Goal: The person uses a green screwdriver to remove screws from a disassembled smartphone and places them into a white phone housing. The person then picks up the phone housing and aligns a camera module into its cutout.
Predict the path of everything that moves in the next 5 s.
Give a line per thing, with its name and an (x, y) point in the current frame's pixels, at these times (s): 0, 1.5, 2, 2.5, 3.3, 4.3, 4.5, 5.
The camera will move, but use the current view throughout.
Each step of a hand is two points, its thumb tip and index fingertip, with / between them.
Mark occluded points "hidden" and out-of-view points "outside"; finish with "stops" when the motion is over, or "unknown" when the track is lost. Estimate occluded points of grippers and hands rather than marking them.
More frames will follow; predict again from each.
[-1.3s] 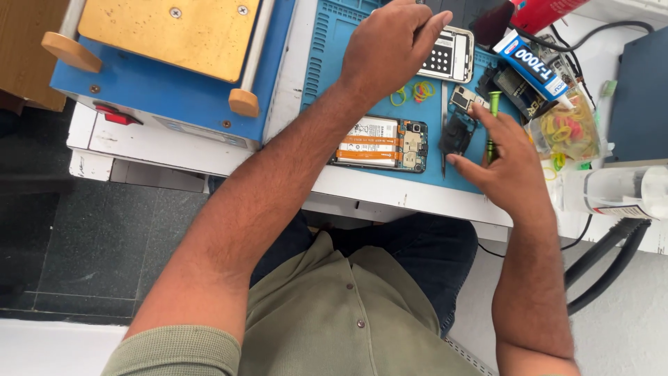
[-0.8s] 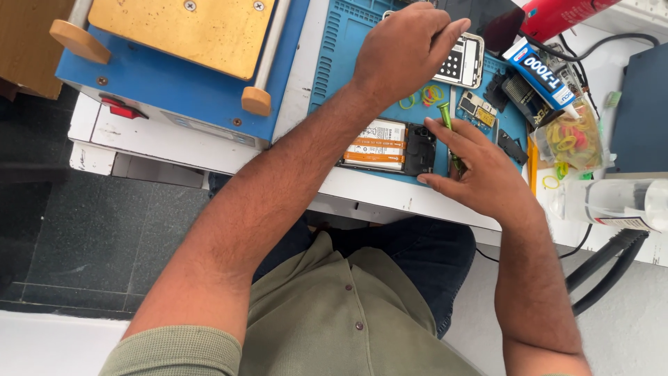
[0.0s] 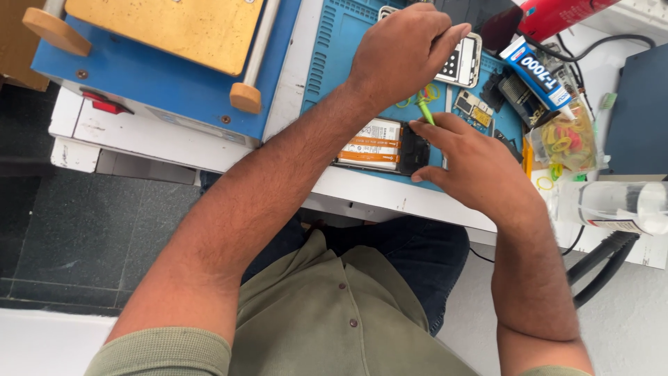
black plastic motherboard cover: (413, 150) (411, 152) (399, 122) (403, 120) (414, 150) stops
left hand: (461, 31)/(435, 48) (394, 123)/(390, 116) (406, 34)/(396, 34) (414, 33)/(402, 31) (415, 112)/(405, 106) (403, 122)/(400, 112) (398, 117)/(398, 107) (402, 122)/(407, 108)
right hand: (411, 182)/(414, 122) (423, 179)/(427, 127) (421, 157)/(422, 126) (393, 151)/(421, 101) (416, 185)/(421, 125) (418, 181)/(427, 129) stops

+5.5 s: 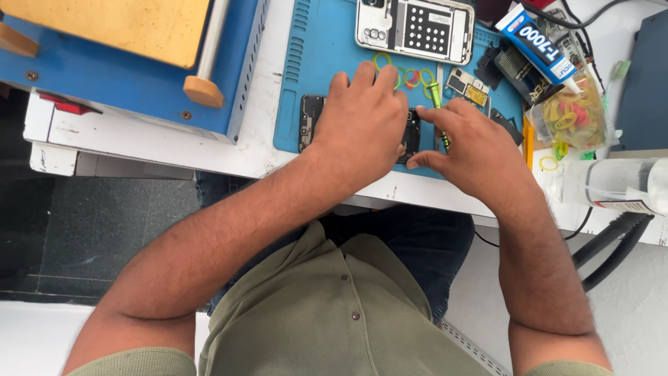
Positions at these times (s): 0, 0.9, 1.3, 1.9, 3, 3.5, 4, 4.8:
green screwdriver: (438, 110) (438, 110) (498, 27) (501, 13) (567, 19) (559, 21) (561, 25) (560, 27)
left hand: (395, 149)/(384, 115) (383, 163)/(372, 118) (397, 128)/(386, 96) (377, 30)/(381, 26) (458, 28)/(463, 2) (459, 30)/(465, 2) (458, 28)/(466, 5) (460, 30)/(467, 10)
right hand: (409, 168)/(420, 110) (409, 166)/(419, 107) (466, 26)/(471, 0) (469, 33)/(472, 5) (532, 28)/(644, 5) (525, 27)/(633, 2) (528, 25)/(635, 10) (525, 29)/(636, 8)

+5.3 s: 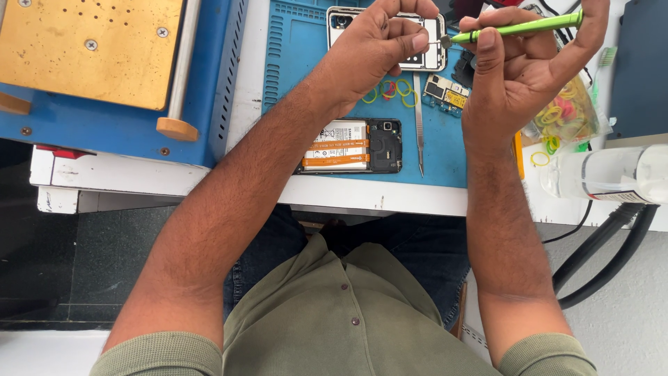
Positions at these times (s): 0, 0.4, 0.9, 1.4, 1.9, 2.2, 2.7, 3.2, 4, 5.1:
green screwdriver: (510, 30) (508, 31) (510, 28) (496, 30) (449, 122) (436, 135) (410, 135) (418, 137) (404, 129) (413, 135)
left hand: (426, 41)/(432, 19) (428, 37)/(432, 13) (431, 42)/(435, 17) (411, 8)/(413, 3) (412, 10)/(410, 13) (414, 14)/(411, 17) (405, 10)/(404, 15) (391, 33)/(392, 29) (361, 51)/(369, 47) (375, 51)/(381, 52)
right hand: (488, 32)/(584, 9) (486, 32)/(582, 7) (486, 30)/(584, 7) (472, 35)/outside (426, 127)/(494, 91) (419, 138)/(479, 107) (389, 139)/(409, 105) (407, 130)/(428, 98) (386, 133)/(407, 93) (397, 138)/(422, 94)

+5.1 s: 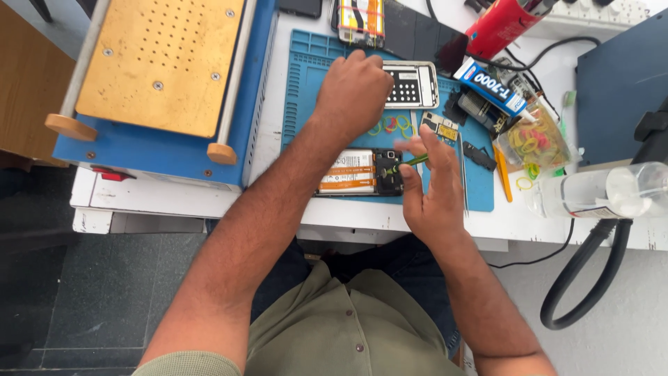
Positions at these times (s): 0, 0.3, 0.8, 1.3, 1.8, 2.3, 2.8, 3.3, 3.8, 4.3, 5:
green screwdriver: (415, 161) (411, 159) (409, 159) (405, 162) (404, 161) (405, 158) (485, 89) (483, 96) (482, 93) (479, 90) (456, 169)
left hand: (376, 92)/(381, 93) (367, 94)/(375, 96) (371, 93)/(377, 92) (386, 74)/(381, 67) (407, 83)/(399, 82) (421, 71)/(404, 89) (421, 69)/(411, 102) (421, 72)/(409, 103) (419, 75)/(407, 105) (420, 74)/(413, 105) (417, 65)/(403, 75)
right hand: (400, 164)/(423, 127) (397, 164)/(412, 127) (393, 163)/(417, 126) (386, 168)/(412, 129) (388, 169)/(407, 126) (388, 171)/(416, 126) (468, 87)/(556, 64) (465, 96)/(547, 78) (463, 92)/(544, 73) (461, 91)/(535, 71) (438, 169)/(498, 143)

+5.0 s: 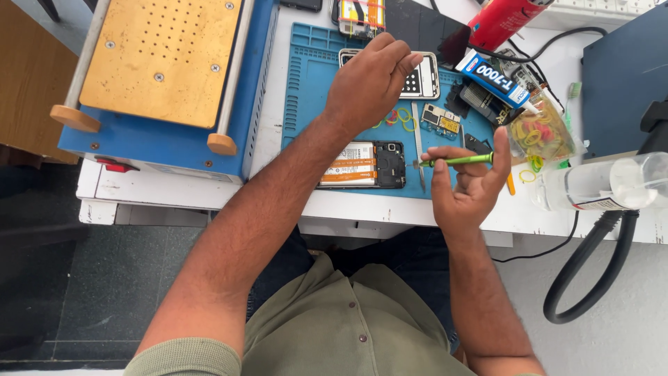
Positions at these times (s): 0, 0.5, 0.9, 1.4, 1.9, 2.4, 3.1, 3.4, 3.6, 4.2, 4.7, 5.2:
green screwdriver: (457, 161) (452, 170) (454, 157) (451, 155) (450, 156) (448, 168) (443, 142) (443, 142) (449, 138) (467, 154) (451, 157) (446, 158)
left hand: (418, 57)/(404, 67) (419, 60)/(402, 72) (420, 59)/(404, 70) (419, 62)/(404, 70) (419, 62)/(404, 70) (420, 62)/(405, 71) (424, 65)/(409, 69) stops
right hand: (439, 162)/(499, 135) (435, 170)/(494, 142) (445, 156)/(496, 125) (442, 153)/(489, 119) (441, 154)/(490, 120) (434, 166)/(487, 140) (407, 171)/(411, 135) (405, 173)/(417, 131) (404, 173)/(427, 124) (442, 159)/(480, 130) (426, 166)/(496, 142) (422, 166)/(488, 141)

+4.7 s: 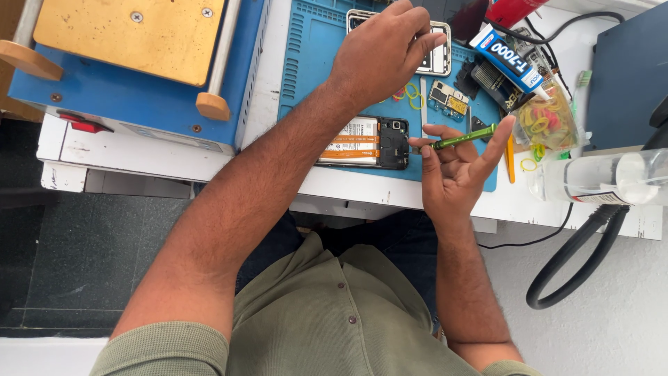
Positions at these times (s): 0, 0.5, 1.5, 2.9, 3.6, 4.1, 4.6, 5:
green screwdriver: (457, 140) (452, 140) (445, 137) (443, 138) (554, 98) (557, 90) (548, 89) (492, 113)
left hand: (441, 39)/(417, 40) (439, 37)/(417, 41) (420, 17)/(407, 26) (421, 15)/(411, 18) (464, 67)/(445, 97) (465, 68)/(443, 103) (468, 71)/(445, 97) (442, 7)/(442, 46)
right hand: (430, 148)/(506, 127) (425, 148)/(499, 125) (437, 135)/(465, 96) (420, 147)/(479, 102) (515, 100)/(648, 105) (519, 89)/(660, 94) (509, 89)/(626, 94) (461, 111)/(555, 94)

